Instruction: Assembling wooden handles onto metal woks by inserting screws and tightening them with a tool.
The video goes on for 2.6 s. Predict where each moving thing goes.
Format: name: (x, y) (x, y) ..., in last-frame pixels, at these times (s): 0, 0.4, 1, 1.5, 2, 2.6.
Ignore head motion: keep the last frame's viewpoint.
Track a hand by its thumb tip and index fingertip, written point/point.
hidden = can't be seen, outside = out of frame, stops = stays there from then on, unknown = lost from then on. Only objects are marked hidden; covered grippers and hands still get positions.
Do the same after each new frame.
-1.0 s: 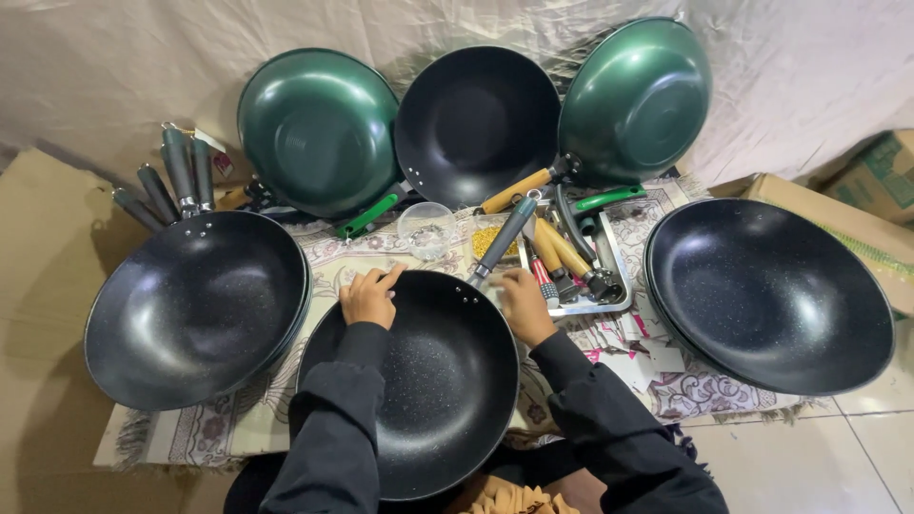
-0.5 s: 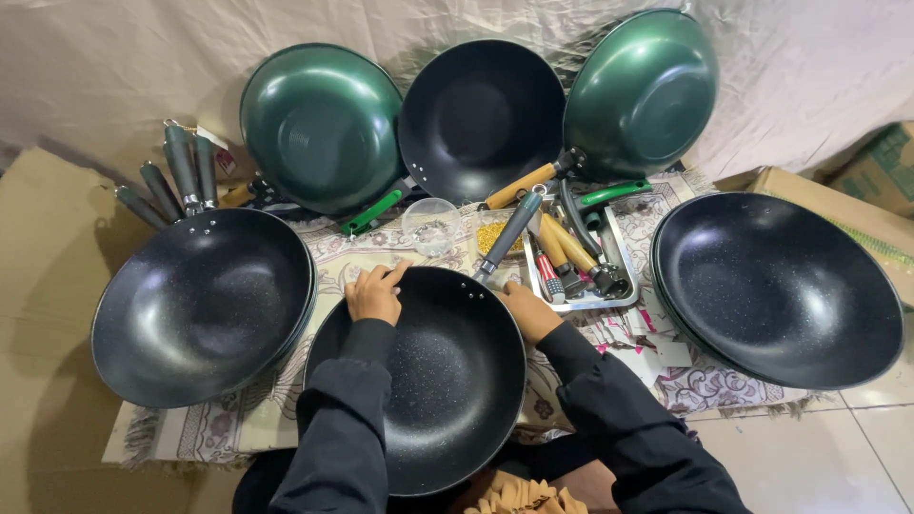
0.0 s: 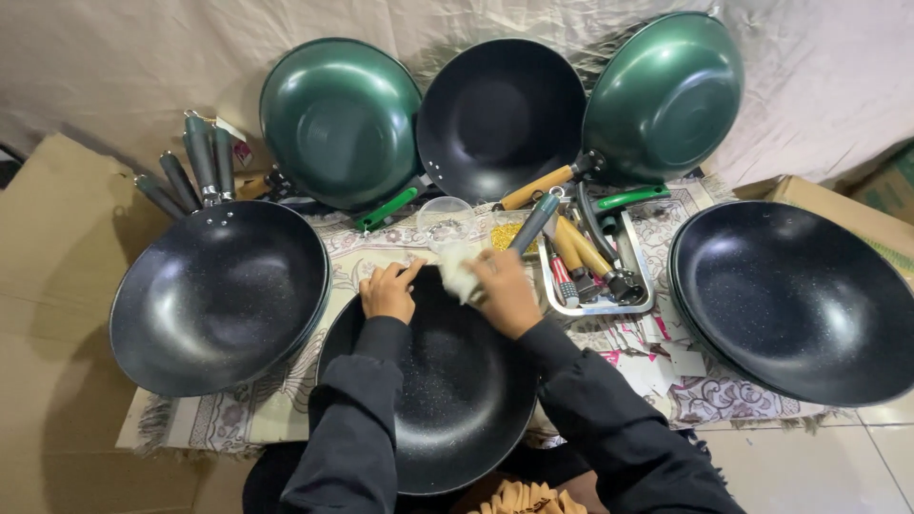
black speckled wok with dark green handle: (426, 378) (430, 380) (433, 377) (432, 377) (437, 356) (452, 334)
white wiping cloth: (457, 270) (466, 264) (522, 192) (467, 268) (477, 263) (472, 252)
left hand: (409, 285)/(424, 262) (410, 285)/(424, 263) (410, 285)/(422, 261) (409, 282)/(423, 259) (388, 274)/(389, 258) (381, 279)/(379, 264)
right hand: (471, 290)/(463, 265) (481, 268)/(475, 251) (528, 194)/(535, 181) (454, 283)/(468, 259) (494, 271)/(482, 253) (486, 276)/(460, 246)

